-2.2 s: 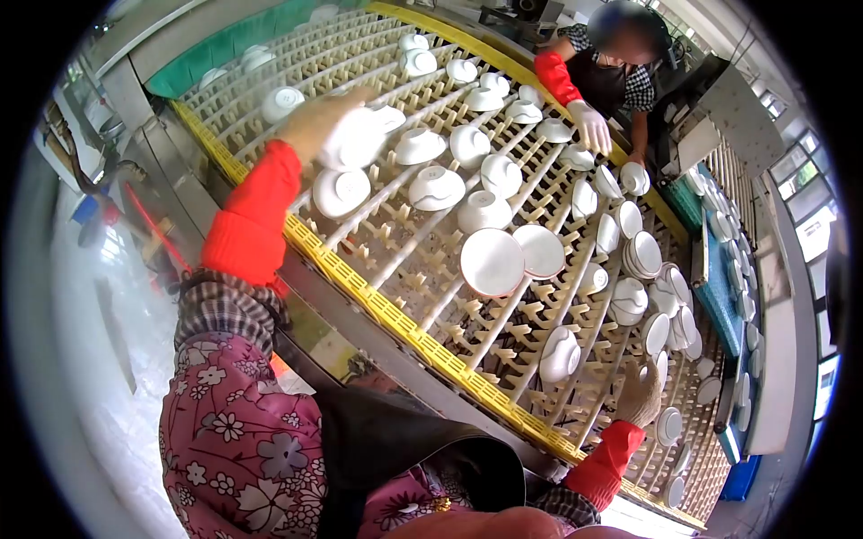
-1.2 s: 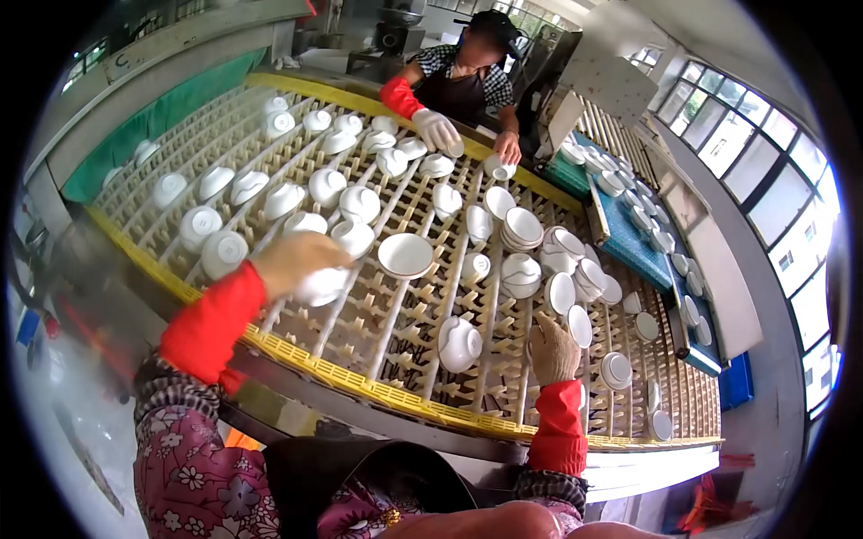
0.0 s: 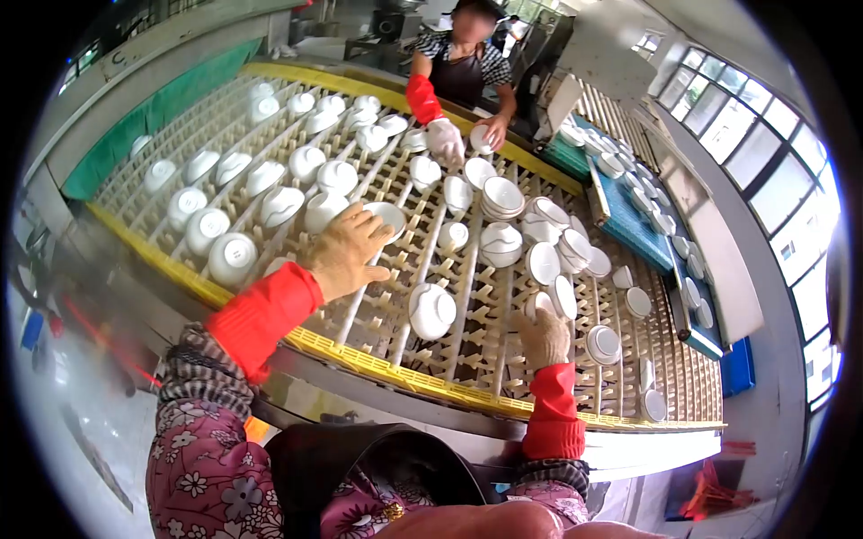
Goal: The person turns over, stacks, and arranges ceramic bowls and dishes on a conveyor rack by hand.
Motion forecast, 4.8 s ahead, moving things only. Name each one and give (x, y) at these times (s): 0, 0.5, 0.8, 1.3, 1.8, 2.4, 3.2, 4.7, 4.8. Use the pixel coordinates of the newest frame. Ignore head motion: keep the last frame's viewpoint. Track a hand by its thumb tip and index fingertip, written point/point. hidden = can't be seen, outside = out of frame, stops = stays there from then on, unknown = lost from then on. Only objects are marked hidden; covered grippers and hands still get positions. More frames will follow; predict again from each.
white red-rimmed bowl: (382, 222) (351, 253) (328, 285) (334, 285) (355, 280) stops
stack of white bowls: (539, 309) (544, 313) (505, 317) (539, 333) (539, 333) (400, 255) (352, 249) stops
left hand: (385, 273)/(384, 231) (375, 232)/(367, 234) (330, 248)/(311, 237) (353, 263)/(337, 251) (510, 364)/(525, 326) (419, 248)/(434, 229) (441, 288)/(434, 250) (332, 196)/(332, 183) (342, 225)/(335, 213)
right hand: (513, 309)/(528, 314) (524, 322)/(532, 322) (512, 318)/(515, 305) (449, 274)/(451, 251) (548, 306)/(563, 288) (546, 299)/(547, 296) (548, 290)/(550, 276) (589, 335)/(588, 326) (590, 335)/(588, 326)

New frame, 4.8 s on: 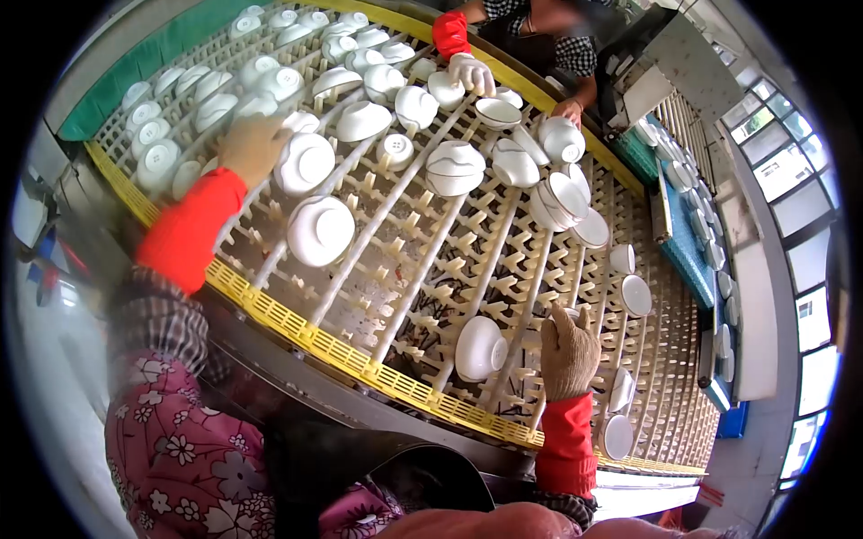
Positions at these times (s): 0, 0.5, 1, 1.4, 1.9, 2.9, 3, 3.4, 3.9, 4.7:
stack of small white cups: (570, 321) (498, 236) (347, 198) (347, 198) (353, 193) hidden hidden hidden hidden hidden
white red-rimmed bowl: (589, 226) (589, 226) (589, 226) (589, 226) (589, 226) (589, 226) (589, 226) (589, 226) (589, 226) (554, 240)
left hand: (278, 131)/(277, 119) (323, 179)/(329, 147) (312, 164)/(296, 128) (330, 150)/(308, 127) (360, 180)/(347, 161) (475, 151)/(472, 105) (471, 144)/(470, 105) (428, 80)/(429, 74) (476, 295)/(483, 267) (559, 230)/(573, 222)
right hand: (551, 322)/(553, 310) (496, 231)/(509, 189) (517, 354)/(536, 309) (548, 312)/(556, 286) (561, 313)/(561, 291) (589, 375)/(593, 356) (593, 376)/(598, 358) (622, 372)/(637, 355) (620, 369)/(635, 353) (602, 398)/(619, 379)

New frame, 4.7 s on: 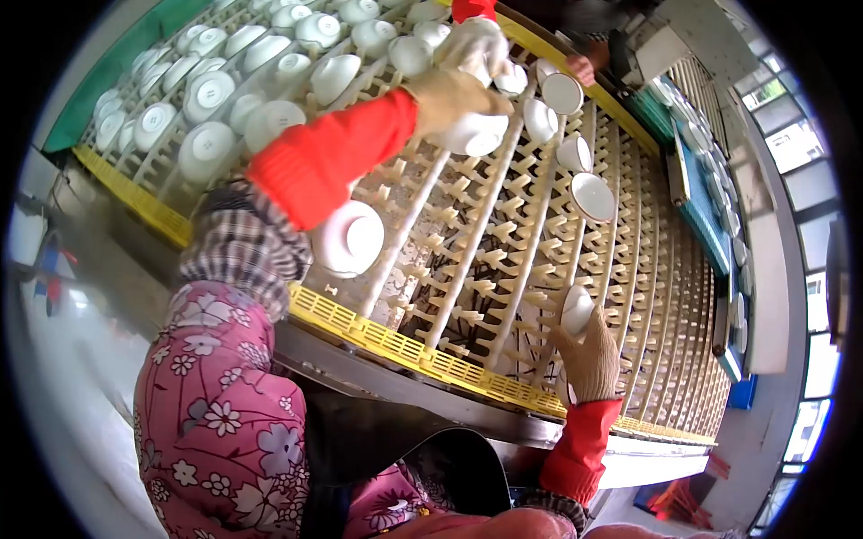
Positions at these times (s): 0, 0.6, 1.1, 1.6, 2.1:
white shallow dish: hidden (569, 350) (570, 316) stops
small white red-rimmed bowl: (592, 197) (592, 197) (592, 197) (592, 197) (440, 217)
left hand: (476, 120)/(495, 112) (353, 77)/(349, 56) (340, 89)/(347, 55) (412, 209)/(415, 151) (442, 166)/(426, 132)
right hand: (555, 328)/(581, 307) (580, 336)/(584, 308) (569, 243)/(584, 216) (574, 204)/(577, 202) (575, 270)/(579, 242)

